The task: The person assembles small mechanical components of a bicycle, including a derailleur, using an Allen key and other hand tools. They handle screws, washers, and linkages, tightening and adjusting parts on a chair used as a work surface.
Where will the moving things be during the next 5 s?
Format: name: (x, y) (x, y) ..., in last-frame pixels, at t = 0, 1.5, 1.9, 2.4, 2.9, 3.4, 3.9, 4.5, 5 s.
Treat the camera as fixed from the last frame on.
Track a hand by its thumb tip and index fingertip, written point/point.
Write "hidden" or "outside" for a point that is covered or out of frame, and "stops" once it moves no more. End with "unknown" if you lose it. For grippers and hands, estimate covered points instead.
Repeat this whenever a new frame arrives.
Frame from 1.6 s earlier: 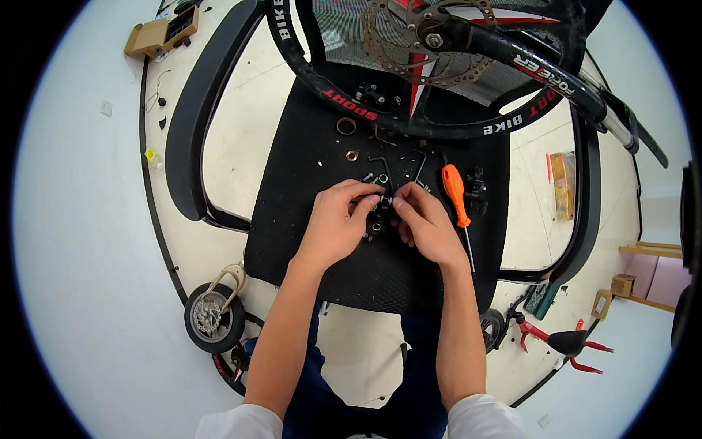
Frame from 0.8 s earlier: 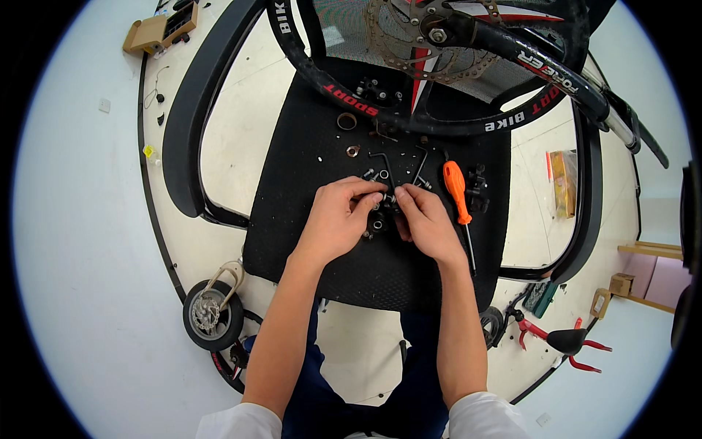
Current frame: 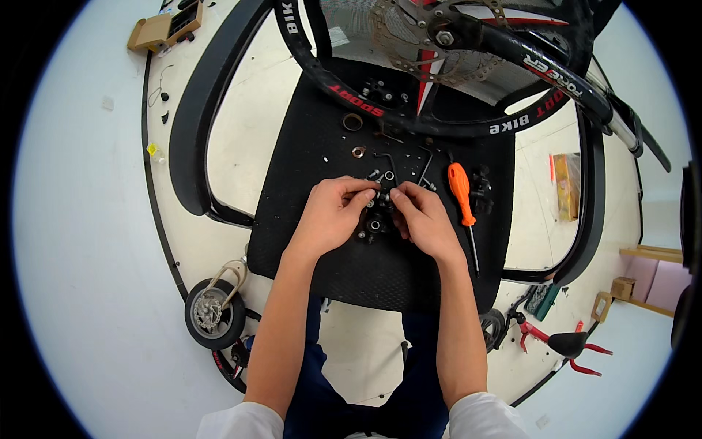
long silver bolt: (428, 183) (428, 183) (430, 184) (426, 192) (391, 232) (387, 234) (386, 235) (389, 235) (400, 234)
small silver washer: hidden hidden hidden (336, 215) (337, 215) (337, 214) (338, 214) (358, 231) (323, 216)
left hand: (369, 192)/(374, 188) (344, 185)/(339, 172) (348, 195)/(344, 188) (335, 206)/(331, 198) (368, 233)/(365, 219) (358, 228)/(355, 217) (339, 224)/(337, 208) (353, 238)/(357, 228) (325, 223)/(329, 213)
right hand: (395, 191)/(392, 206) (413, 204)/(419, 202) (426, 195)/(434, 187) (431, 200)/(434, 196) (400, 239)/(403, 229) (391, 242)/(393, 232) (394, 242)/(397, 233) (399, 244)/(402, 235) (408, 241)/(409, 232)

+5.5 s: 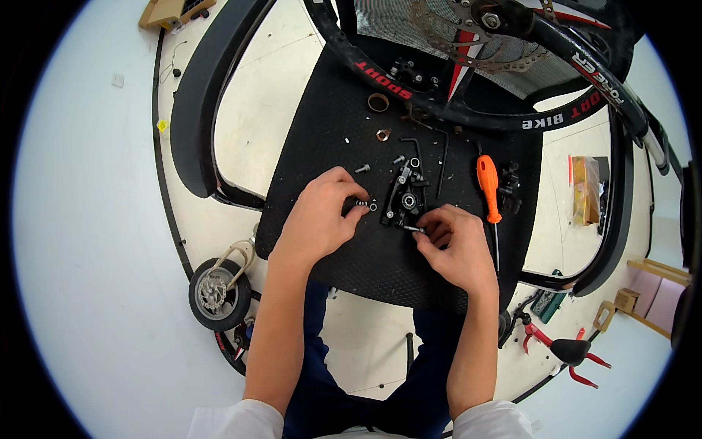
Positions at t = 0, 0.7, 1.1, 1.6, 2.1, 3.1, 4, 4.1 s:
small silver washer: (359, 203) (371, 201) (383, 211) (394, 219) (396, 221) hidden hidden hidden
left hand: (360, 210)/(363, 197) (369, 211)/(376, 199) (378, 220)/(384, 207) (386, 224)/(394, 212) (387, 229)/(394, 214) (390, 219)/(388, 211) (381, 200)/(382, 194) (382, 199)/(384, 193)

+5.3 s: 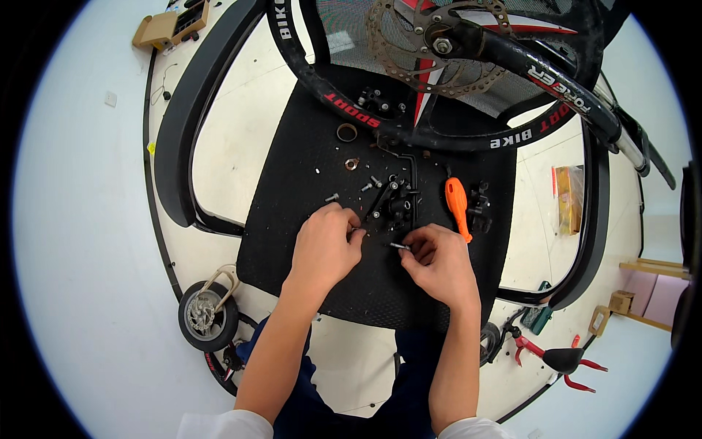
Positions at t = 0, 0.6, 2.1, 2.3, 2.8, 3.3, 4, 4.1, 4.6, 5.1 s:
black brake caliper: (393, 204) (393, 204) (393, 204) (393, 204) (393, 204) (397, 197) (401, 193) (402, 191) (397, 187) (395, 189)
long silver bolt: (400, 246) (393, 236) hidden (397, 225) (394, 222) (396, 222) (392, 216) (392, 215) (389, 210) (396, 208)
left hand: (362, 231)/(354, 226) (382, 242)/(383, 230) (388, 230)/(392, 210) (362, 214)/(359, 193) (371, 217)/(371, 207) (383, 226)/(378, 199) (371, 215)/(371, 202) (370, 214)/(371, 202) (369, 210)/(369, 198) (377, 196)/(376, 192)
right hand: (406, 254)/(410, 245) (397, 248)/(400, 237) (393, 227)/(402, 228) (397, 230)/(408, 229) (394, 228)/(407, 222) (395, 229)/(405, 222) (389, 219)/(400, 215) (390, 218)/(400, 214) (389, 217)/(394, 213) (395, 211)/(391, 209)

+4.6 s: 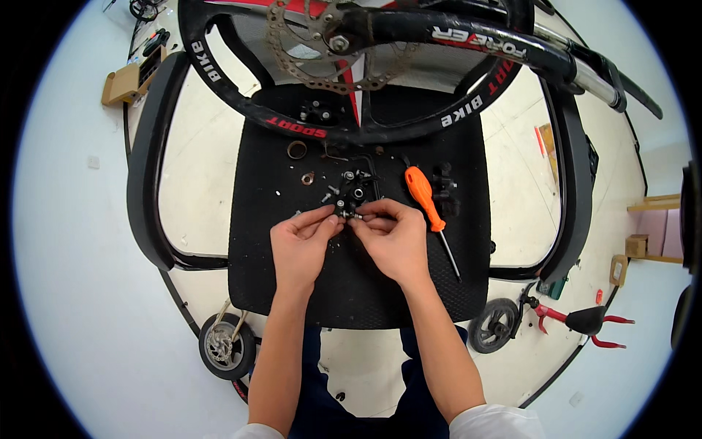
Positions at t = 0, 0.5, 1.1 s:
long silver bolt: (355, 216) (361, 212) (369, 208)
left hand: (335, 220)/(334, 209) (343, 204)/(343, 200) (347, 203)/(347, 200)
right hand: (356, 223)/(361, 218) (364, 215)/(361, 214) (368, 210)/(358, 226)

